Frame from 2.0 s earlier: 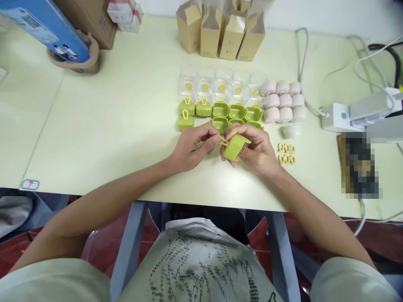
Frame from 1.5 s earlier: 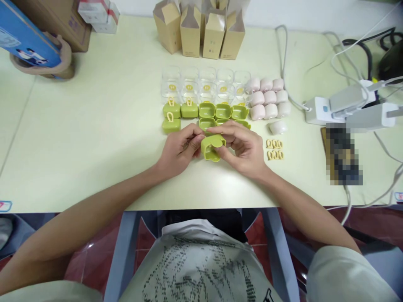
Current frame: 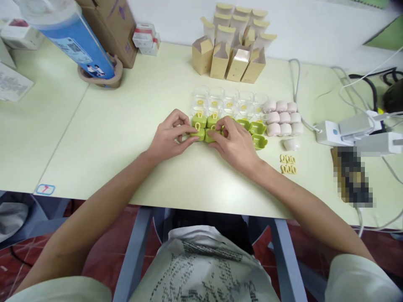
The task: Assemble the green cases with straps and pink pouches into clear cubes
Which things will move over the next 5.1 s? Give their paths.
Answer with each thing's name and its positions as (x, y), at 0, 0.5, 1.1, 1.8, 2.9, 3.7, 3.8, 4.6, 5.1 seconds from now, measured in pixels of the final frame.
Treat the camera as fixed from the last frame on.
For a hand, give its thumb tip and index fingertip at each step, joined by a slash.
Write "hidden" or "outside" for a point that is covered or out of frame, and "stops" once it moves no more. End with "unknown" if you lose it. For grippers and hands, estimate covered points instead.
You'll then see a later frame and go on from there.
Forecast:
green case: (230, 136) (230, 136) (230, 137) (200, 171) (242, 175) (236, 160) (236, 155) (233, 156) (234, 159)
green case: (230, 123) (230, 123) (231, 124) (198, 151) stops
yellow loop strap: (293, 159) (293, 159) (293, 159) (293, 159) (293, 159) (304, 154) (278, 154) hidden hidden
left hand: (201, 141)/(197, 133) (200, 136)/(195, 130) (190, 122)/(188, 124) (182, 124)/(184, 127) (249, 185)/(253, 172) (245, 173)/(253, 149) (244, 171)/(253, 143) (240, 166)/(245, 146) (245, 175)/(250, 150)
right hand: (214, 139)/(209, 137) (224, 133)/(219, 125) (242, 127)/(228, 118) (220, 162)/(215, 168) (304, 165)/(300, 165) (296, 159)/(306, 157) (275, 158)/(281, 155) (244, 160)/(239, 161) (239, 158)/(235, 162)

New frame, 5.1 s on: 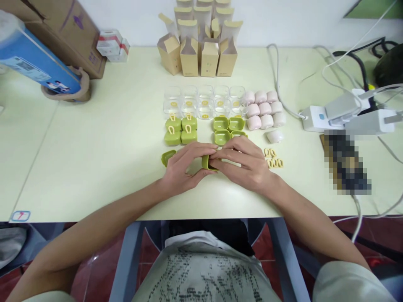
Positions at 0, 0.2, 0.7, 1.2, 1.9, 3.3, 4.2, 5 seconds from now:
green case: (209, 163) (209, 161) (208, 159) (209, 155) (210, 154) (222, 162) (216, 122) (201, 123)
left hand: (220, 179)/(218, 152) (220, 177)/(215, 150) (219, 175)/(214, 150) (216, 169)/(212, 148) (212, 162)/(213, 149) (204, 157)/(203, 158) (150, 106)/(150, 104) (166, 118)/(162, 112)
right hand: (212, 162)/(207, 167) (212, 165)/(206, 168) (216, 161)/(212, 164) (214, 160)/(217, 139) (211, 156)/(209, 136) (212, 166)/(215, 153) (216, 130)/(214, 116) (207, 122)/(204, 127)

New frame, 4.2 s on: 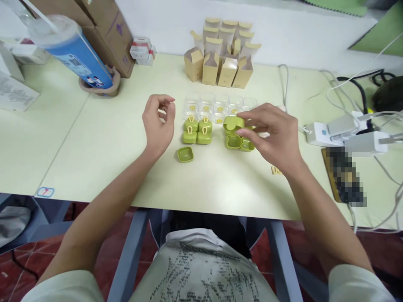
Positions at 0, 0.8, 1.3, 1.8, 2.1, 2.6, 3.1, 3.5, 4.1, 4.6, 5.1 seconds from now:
green case: (234, 125) (214, 125) (225, 125) stops
green case: (185, 154) (185, 154) (185, 154) (187, 154) (190, 157) (228, 143) (221, 144) (225, 146) (224, 147) (225, 141) (231, 146)
yellow loop strap: (278, 159) (278, 159) (278, 159) (278, 159) (276, 160) (259, 129) hidden hidden hidden (224, 143) (225, 146)
left hand: (177, 105)/(174, 104) (184, 118)/(181, 112) (185, 115)/(181, 112) (185, 157)/(184, 152) (186, 163)/(186, 165) (221, 153)/(228, 134) (219, 149)/(228, 136) (222, 153)/(229, 141) (225, 154)/(234, 142) (225, 149)/(227, 135) (226, 157)/(235, 147)
right hand: (233, 131)/(233, 120) (222, 125)/(217, 129) unknown

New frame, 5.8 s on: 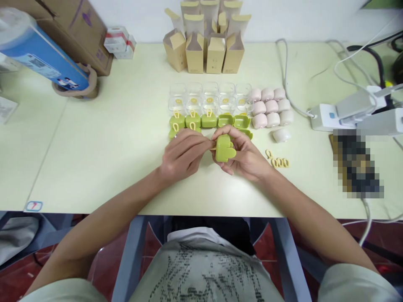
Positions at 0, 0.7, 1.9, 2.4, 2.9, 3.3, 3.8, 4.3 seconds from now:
green case: (225, 148) (214, 131) (202, 136) (204, 134) (209, 131) stops
green case: (225, 121) (225, 121) (225, 121) (225, 121) (225, 121) (225, 122) (231, 115) (185, 164)
green case: (226, 134) (226, 134) (226, 134) (226, 134) (226, 134) (226, 136) (233, 138) (200, 179)
yellow loop strap: (213, 149) (207, 127) (207, 128) (207, 126) stops
left hand: (206, 148)/(216, 149) (194, 135)/(205, 126) (179, 143)/(174, 105) (181, 142)/(175, 103) (166, 114)/(166, 98) (160, 110)/(162, 99) (162, 112)/(165, 103) (181, 135)/(186, 135)
right hand: (216, 153)/(216, 139) (232, 132)/(225, 123) (208, 139)/(206, 135) (210, 136)/(207, 133) (240, 118)/(232, 114) (228, 131)/(220, 124) (230, 129)/(227, 120) (195, 171)/(193, 170)

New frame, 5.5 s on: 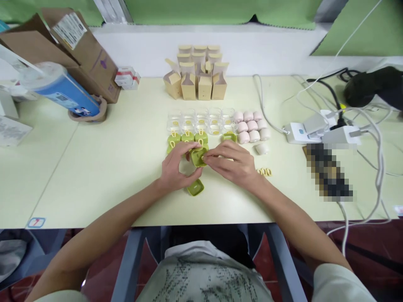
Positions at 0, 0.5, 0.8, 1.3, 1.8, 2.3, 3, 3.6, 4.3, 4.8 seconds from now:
green case: (198, 157) (201, 165) (200, 168) (201, 162) (204, 161) (205, 164) (201, 158) (205, 164) stops
left hand: (202, 165)/(200, 145) (202, 170)/(206, 148) (205, 175)/(207, 149) (208, 173)/(200, 143) (207, 170)/(202, 147) (206, 169)/(205, 152) (207, 171)/(199, 147) (211, 175)/(207, 153) (212, 177)/(202, 151) (210, 174)/(200, 150)
right hand: (207, 160)/(202, 163) (206, 172)/(200, 175) (204, 171)/(201, 175) (209, 167)/(201, 161) (203, 162)/(200, 155) (202, 168)/(200, 157) (205, 162)/(204, 161) (208, 162)/(206, 165) (214, 163)/(207, 161) (211, 167)/(207, 170)

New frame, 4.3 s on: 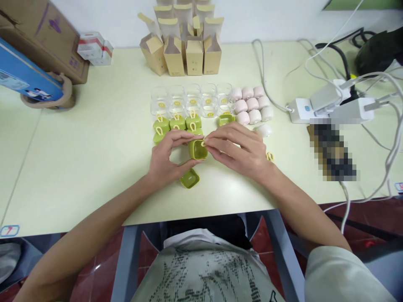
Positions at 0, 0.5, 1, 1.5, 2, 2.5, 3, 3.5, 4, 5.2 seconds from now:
green case: (198, 150) (197, 148) (198, 156) (195, 148) (201, 154) (205, 157) (207, 154) (211, 117) (209, 122) (207, 121)
yellow loop strap: (203, 144) (200, 151) (198, 149) (196, 148) (194, 149) (193, 151) (196, 147) (204, 128) (209, 115) (207, 114)
left hand: (207, 167)/(194, 136) (206, 162)/(191, 135) (207, 170)/(200, 141) (203, 166)/(189, 132) (207, 170)/(200, 140) (201, 157)/(198, 151) (193, 150)/(193, 154) (136, 111)/(132, 104) (158, 117)/(150, 112) (142, 114)/(140, 113)
right hand: (209, 150)/(201, 148) (206, 154)/(201, 159) (204, 166)/(203, 168) (208, 155)/(197, 148) (196, 158)/(196, 148) (200, 158)/(200, 146) (199, 156)/(196, 145) (219, 125)/(214, 115) (213, 124)/(206, 125) (222, 124)/(216, 122)

